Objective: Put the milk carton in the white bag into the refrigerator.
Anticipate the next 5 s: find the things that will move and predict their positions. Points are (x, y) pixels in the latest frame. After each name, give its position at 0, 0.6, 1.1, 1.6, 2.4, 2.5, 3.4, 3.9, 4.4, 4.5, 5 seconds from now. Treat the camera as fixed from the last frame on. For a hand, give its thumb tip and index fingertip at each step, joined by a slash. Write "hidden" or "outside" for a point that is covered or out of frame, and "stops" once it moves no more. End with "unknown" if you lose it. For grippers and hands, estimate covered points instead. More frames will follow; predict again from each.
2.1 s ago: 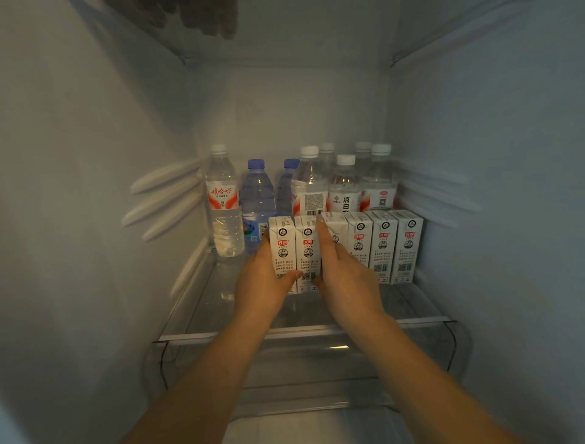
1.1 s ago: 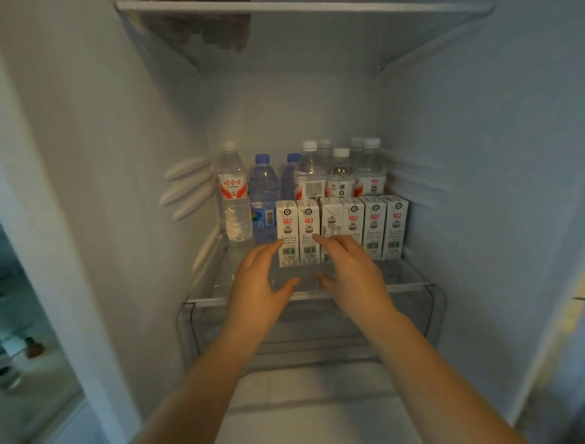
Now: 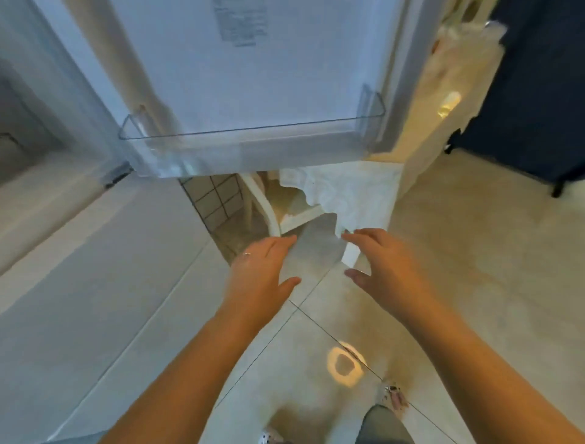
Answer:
left hand: (300, 279)/(293, 235) (483, 207)/(473, 176) (471, 122)/(462, 101) (452, 61)/(440, 45) (417, 29)/(405, 20) (414, 32)/(401, 21) (418, 32)/(405, 23) (418, 36)/(404, 31) (416, 39)/(402, 33) stops
right hand: (344, 271)/(343, 233) (530, 221)/(527, 192) (512, 123)/(509, 103) (484, 58)/(478, 44) (443, 21)/(435, 13) (438, 25)/(429, 18) (410, 37)/(399, 37) (409, 42)/(399, 44) (411, 42)/(401, 42) stops

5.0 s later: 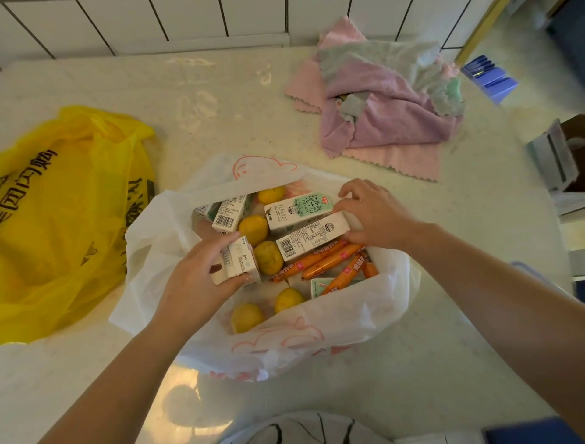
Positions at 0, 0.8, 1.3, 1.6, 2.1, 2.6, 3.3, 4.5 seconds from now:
small white milk carton: (238, 261) (236, 266) (191, 279) outside hidden hidden hidden hidden
small white milk carton: (314, 236) (295, 255) (265, 269) (37, 378) hidden hidden hidden hidden
left hand: (249, 273)/(240, 229) (249, 277)/(234, 236) (209, 290)/(172, 254) (2, 417)/outside unknown
right hand: (342, 234)/(332, 207) (308, 266)/(275, 216) (260, 289)/(257, 226) (78, 394)/(17, 308) unknown

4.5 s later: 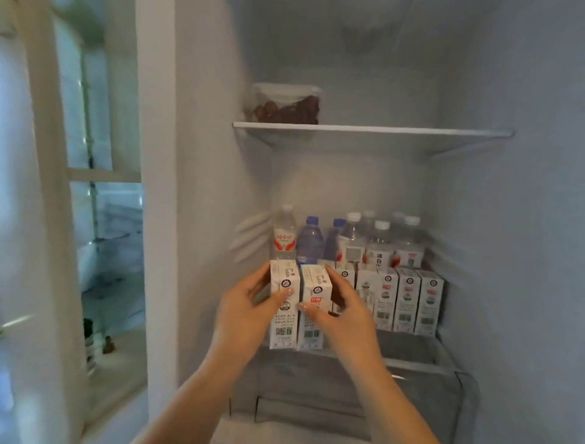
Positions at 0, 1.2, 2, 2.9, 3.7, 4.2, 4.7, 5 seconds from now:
small white milk carton: (284, 304) (273, 296) (276, 284) (287, 281) (286, 291) (286, 291) hidden hidden
small white milk carton: (314, 306) (291, 293) (293, 283) (305, 280) (305, 294) (305, 294) hidden hidden
left hand: (291, 291)/(284, 260) (282, 315)/(278, 279) (291, 303)/(286, 270) (297, 302)/(297, 268) (266, 441)/(271, 373) unknown
right hand: (298, 306)/(320, 261) (279, 314)/(293, 281) (288, 310)/(287, 276) (293, 310)/(291, 289) outside/(338, 381) unknown

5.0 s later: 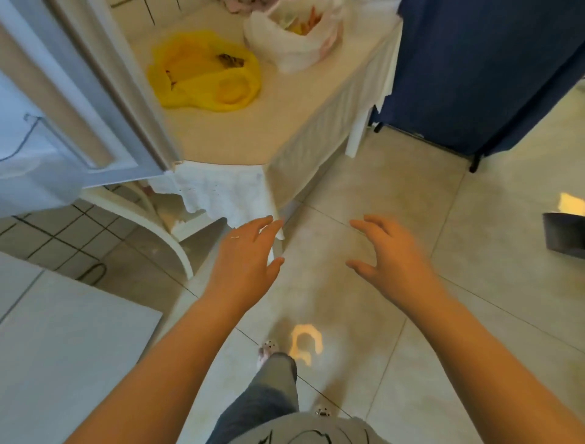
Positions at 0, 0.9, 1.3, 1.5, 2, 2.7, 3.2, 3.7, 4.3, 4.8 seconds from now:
small white milk carton: hidden (265, 33) (265, 33) (265, 33) (265, 33) (265, 33) (265, 33) (264, 32) (266, 30) (274, 24)
left hand: (281, 256)/(278, 217) (337, 45)/(332, 27) (337, 16)/(329, 2) (319, 11)/outside (283, 11)/(273, 5) (260, 26)/(246, 29) (254, 25)/(237, 23) (251, 21)/(238, 19) (260, 30)/(241, 16) (266, 24)/(250, 11)
right hand: (347, 262)/(353, 220) (384, 41)/(383, 21) outside outside (300, 8)/outside (265, 24)/(255, 27) (258, 18)/(248, 26) (259, 23)/(249, 24) (268, 32)/(251, 15) (277, 25)/(265, 11)

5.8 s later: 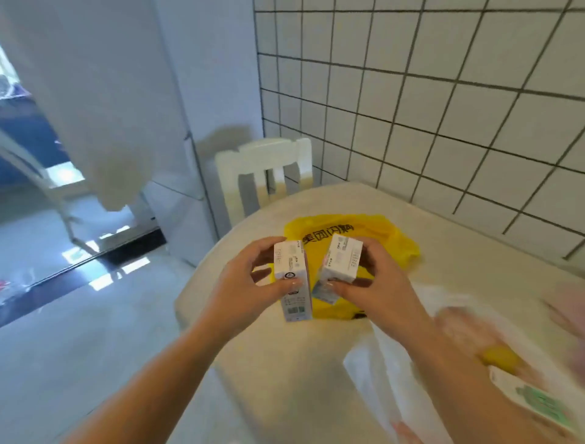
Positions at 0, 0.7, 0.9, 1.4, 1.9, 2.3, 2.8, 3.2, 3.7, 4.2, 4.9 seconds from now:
small white milk carton: (292, 280) outside outside outside outside (6, 74) (92, 62) (141, 47) (176, 52) (183, 56) (191, 53)
small white milk carton: (336, 267) outside outside outside outside (36, 75) (111, 64) (157, 48) (192, 58) (200, 63) (210, 62)
left hand: (297, 283)/(291, 240) outside outside outside outside (6, 73)/outside (90, 60)/(87, 44) (139, 43)/(138, 26) (173, 42)/(179, 30) (180, 50)/(185, 36) (186, 58)/(190, 43)
right hand: (325, 284)/(339, 244) outside outside outside outside (32, 78)/(27, 58) (104, 64)/(101, 44) (146, 47)/(147, 28) (176, 48)/(185, 37) (185, 53)/(191, 44) (193, 56)/(196, 43)

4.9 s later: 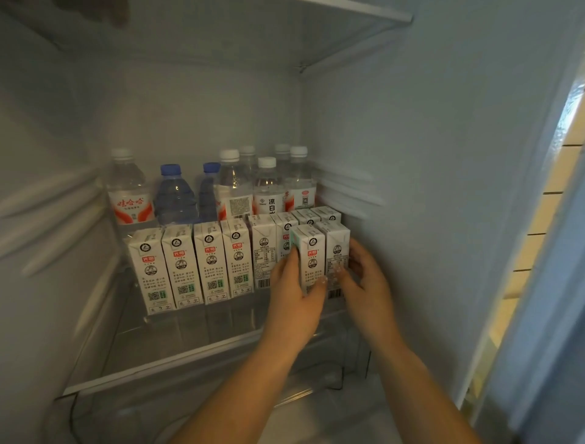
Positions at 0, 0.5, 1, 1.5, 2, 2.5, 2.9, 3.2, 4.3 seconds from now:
small white milk carton: (310, 261) (321, 253) (322, 252) (321, 259) (321, 259) hidden hidden hidden hidden
small white milk carton: (335, 258) (346, 249) (346, 244) (351, 247) (351, 247) hidden hidden hidden hidden
left hand: (325, 280)/(313, 239) (339, 272)/(325, 236) (332, 282)/(325, 237) (301, 326)/(288, 271) outside unknown
right hand: (335, 266)/(338, 233) (343, 274)/(355, 240) (339, 281)/(339, 253) (326, 314)/(327, 268) outside unknown

